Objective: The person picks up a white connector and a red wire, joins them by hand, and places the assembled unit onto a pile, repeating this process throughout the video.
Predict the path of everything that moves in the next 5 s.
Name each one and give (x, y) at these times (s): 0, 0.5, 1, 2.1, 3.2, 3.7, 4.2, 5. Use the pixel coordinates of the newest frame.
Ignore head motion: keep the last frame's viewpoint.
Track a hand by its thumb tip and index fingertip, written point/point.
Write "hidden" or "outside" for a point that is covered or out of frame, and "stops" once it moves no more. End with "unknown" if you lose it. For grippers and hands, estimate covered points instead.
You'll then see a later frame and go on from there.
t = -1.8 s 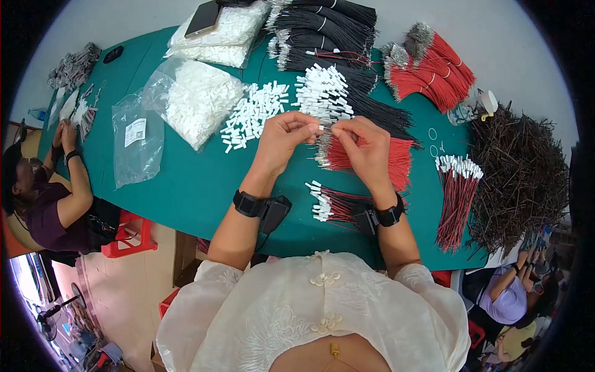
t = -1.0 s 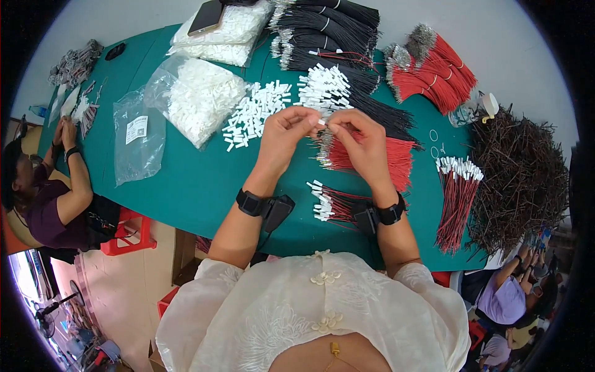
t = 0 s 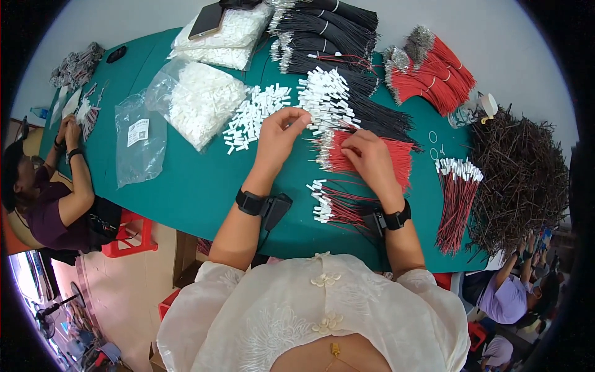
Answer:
white connector on black wire: (306, 118) (311, 118) (319, 123) (321, 127) (328, 136) (350, 127) hidden hidden
red wire: hidden (368, 147) (373, 142) (372, 141) (367, 146) (394, 146) hidden hidden
left hand: (309, 119)/(309, 117) (303, 117)/(309, 113) (316, 125)/(317, 117) (319, 132)/(321, 120) (324, 139)/(324, 131) (305, 123)/(302, 112) (296, 125)/(295, 119) (304, 118)/(307, 113)
right hand: (346, 149)/(347, 143) (347, 146)/(349, 141) (348, 134)/(349, 129) (348, 133)/(350, 129) (342, 138)/(343, 134) (368, 140)/(370, 134) (350, 153)/(352, 145) (354, 140)/(351, 135)

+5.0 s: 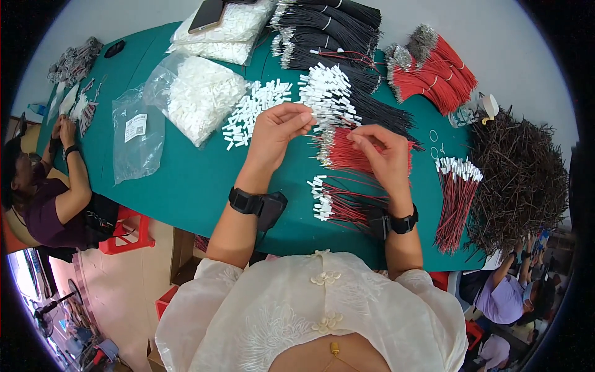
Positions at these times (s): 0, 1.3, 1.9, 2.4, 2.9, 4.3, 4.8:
white connector on black wire: (311, 115) (320, 122) (320, 123) (323, 125) hidden (326, 127) (328, 131)
left hand: (306, 115)/(309, 110) (317, 128)/(318, 116) (318, 129)/(318, 116) (320, 132)/(321, 120) unknown

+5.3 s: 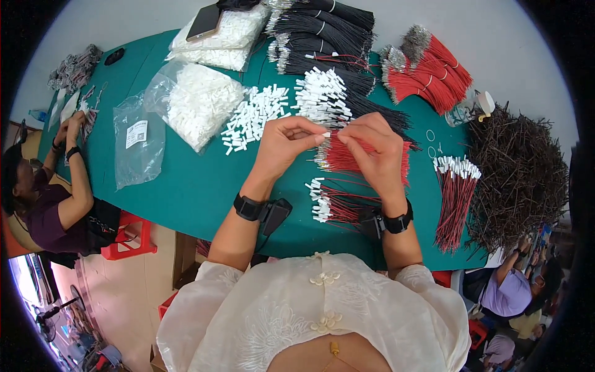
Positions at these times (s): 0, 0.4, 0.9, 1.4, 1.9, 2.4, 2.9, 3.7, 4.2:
white connector on black wire: (325, 135) (325, 136) (371, 122) hidden hidden hidden hidden hidden hidden
red wire: (367, 146) (366, 147) (410, 143) hidden hidden hidden hidden hidden hidden
white connector on black wire: hidden hidden hidden hidden (307, 116) (316, 121) (315, 121) (327, 122) (320, 128)
red wire: hidden hidden hidden hidden (375, 132) (373, 141) (368, 140) (365, 128) (375, 147)
left hand: (322, 140)/(322, 131) (320, 140)/(320, 132) (305, 118)/(307, 112) (313, 124)/(311, 118) (309, 119)/(308, 117) (308, 121)/(314, 119) (309, 122)/(312, 115) (315, 128)/(317, 119) (317, 133)/(319, 121)
right hand: (344, 138)/(344, 132) (342, 139)/(343, 133) (385, 129)/(382, 123) (357, 153)/(359, 145) (356, 125)/(356, 121) (350, 133)/(352, 128) (346, 132)/(347, 128) (342, 122)/(344, 122) (353, 138)/(356, 136)

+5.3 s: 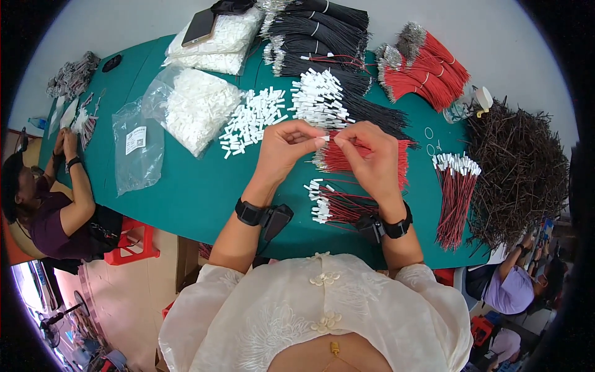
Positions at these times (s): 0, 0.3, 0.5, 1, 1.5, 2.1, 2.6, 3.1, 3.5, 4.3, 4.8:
white connector on black wire: (324, 138) (326, 138) (345, 129) hidden hidden hidden hidden hidden hidden hidden hidden
red wire: (363, 149) (363, 149) (386, 148) hidden hidden hidden hidden hidden hidden hidden hidden
white connector on black wire: hidden hidden hidden hidden hidden hidden hidden (297, 113) (306, 123) (315, 139) (317, 130)
red wire: hidden hidden hidden hidden hidden hidden hidden (373, 143) (363, 141) (349, 143) (351, 144)
left hand: (321, 143)/(320, 134) (322, 143)/(322, 134) (317, 129)/(315, 119) (300, 129)/(292, 110) (289, 128)/(282, 111) (295, 129)/(289, 110) (298, 123)/(296, 114) (294, 115)/(296, 115) (300, 122)/(303, 122) (291, 121)/(299, 117) (311, 131)/(322, 135)
right hand: (340, 140)/(344, 137) (338, 141)/(341, 138) (357, 139)/(360, 135) (345, 178)/(346, 169) (341, 154)/(344, 146) (345, 154)/(346, 148) (348, 148)/(349, 147) (352, 138)/(351, 130) (339, 133)/(343, 128) (337, 132)/(337, 127) (335, 133)/(337, 126)

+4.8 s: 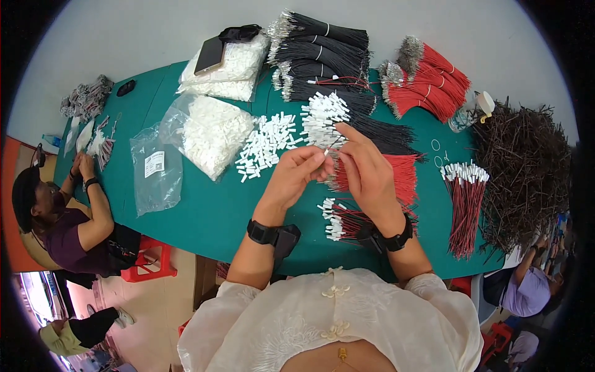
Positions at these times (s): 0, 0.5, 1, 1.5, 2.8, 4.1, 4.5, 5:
white connector on black wire: (326, 153) (326, 154) (325, 152) (324, 152) (327, 154) hidden (328, 154) (333, 205)
red wire: (358, 164) (367, 165) (368, 164) (366, 169) (363, 173) (360, 168) (360, 168) (371, 215)
right hand: (343, 155)/(344, 148) (346, 158)/(348, 155) (348, 159)/(349, 153) (347, 161)/(349, 154) (342, 161)/(344, 157) (340, 159)/(342, 154) (339, 157)/(338, 152) (356, 195)/(358, 189)

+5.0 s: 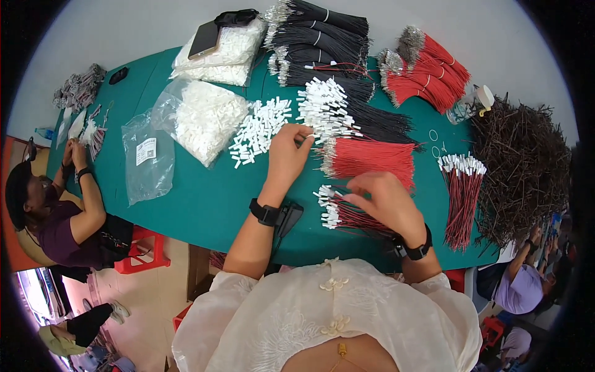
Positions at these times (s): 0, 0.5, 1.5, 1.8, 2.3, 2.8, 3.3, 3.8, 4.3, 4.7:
white connector on black wire: hidden hidden (309, 124) (312, 127) (312, 133) (312, 136) (313, 137) stops
red wire: hidden hidden (372, 151) (369, 151) (367, 150) (367, 154) (358, 160) (354, 161) (351, 163) (347, 159)
left hand: (312, 138)/(309, 131) (313, 136)/(310, 131) (304, 124)/(307, 120) (305, 125)/(309, 122) (309, 127)/(309, 129) (307, 124)/(308, 136) (308, 124)/(306, 141) (311, 127)/(311, 140) stops
right hand: (355, 183)/(356, 176) (358, 148)/(359, 142) (352, 147)/(352, 147) (346, 146)/(346, 141) (342, 143)/(343, 138) (343, 145)/(344, 139) (338, 150)/(339, 145) (335, 149)/(336, 144) (334, 148)/(333, 144) (330, 148)/(328, 142)

